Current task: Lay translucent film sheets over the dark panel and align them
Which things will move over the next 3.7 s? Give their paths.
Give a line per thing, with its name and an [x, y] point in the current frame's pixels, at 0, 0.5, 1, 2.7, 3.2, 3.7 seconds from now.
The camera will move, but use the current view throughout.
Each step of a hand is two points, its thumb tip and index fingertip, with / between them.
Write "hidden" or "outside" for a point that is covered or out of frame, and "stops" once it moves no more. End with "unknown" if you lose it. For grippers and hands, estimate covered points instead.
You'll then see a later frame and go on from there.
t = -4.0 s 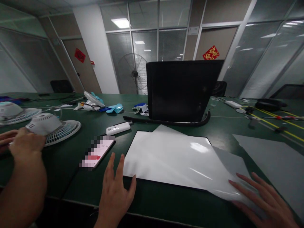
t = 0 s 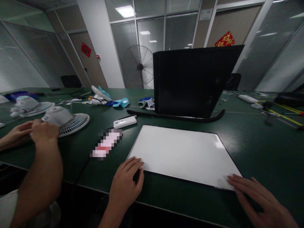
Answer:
dark flat display panel: hidden [180, 157] [183, 155] [184, 165] [226, 168] [250, 153]
glossy white sheet: [181, 155] [181, 155] [182, 153] [191, 168] [228, 174] outside
translucent film sheet: [181, 156] [181, 156] [182, 153] [187, 163] [228, 167] outside
left hand: [140, 169]/[145, 164] [138, 165]/[136, 153] [140, 165]/[139, 156] [156, 168]/[154, 159] [213, 180]/[215, 165] [274, 172]/[261, 167]
right hand: [237, 198]/[230, 180] [233, 189]/[236, 174] [266, 187]/[263, 173] unknown

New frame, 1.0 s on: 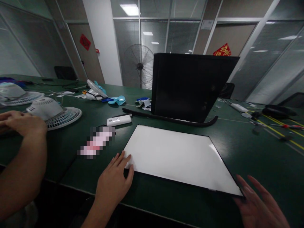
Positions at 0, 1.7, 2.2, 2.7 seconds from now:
dark flat display panel: [175, 158] [176, 169] [215, 173] [238, 160]
glossy white sheet: [175, 156] [182, 172] [218, 180] [300, 193]
translucent film sheet: [175, 156] [178, 167] [218, 173] [296, 194]
left hand: [131, 166]/[131, 157] [147, 171]/[146, 161] [203, 185]/[205, 170] [258, 179]/[247, 173]

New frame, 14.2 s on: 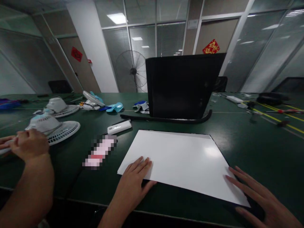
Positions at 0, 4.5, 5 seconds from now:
left hand: [150, 180]/[153, 163] [149, 167]/[148, 163] [152, 192]/[156, 181]

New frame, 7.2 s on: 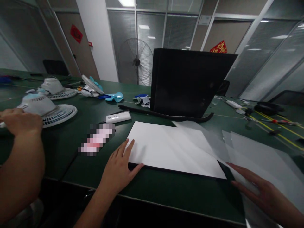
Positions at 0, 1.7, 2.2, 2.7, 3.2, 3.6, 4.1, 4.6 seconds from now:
translucent film sheet: hidden [217, 161] [189, 168] [170, 146] [166, 145] [166, 145] hidden hidden
translucent film sheet: [268, 165] [268, 165] [268, 165] [265, 181] [254, 160] [215, 156] [189, 154] [176, 158]
left hand: [140, 162]/[133, 141] [136, 160]/[137, 143] [140, 165]/[145, 154] [140, 163]/[140, 154] [137, 160]/[135, 153] [138, 160]/[136, 153] [138, 161]/[137, 153] [135, 158]/[132, 146]

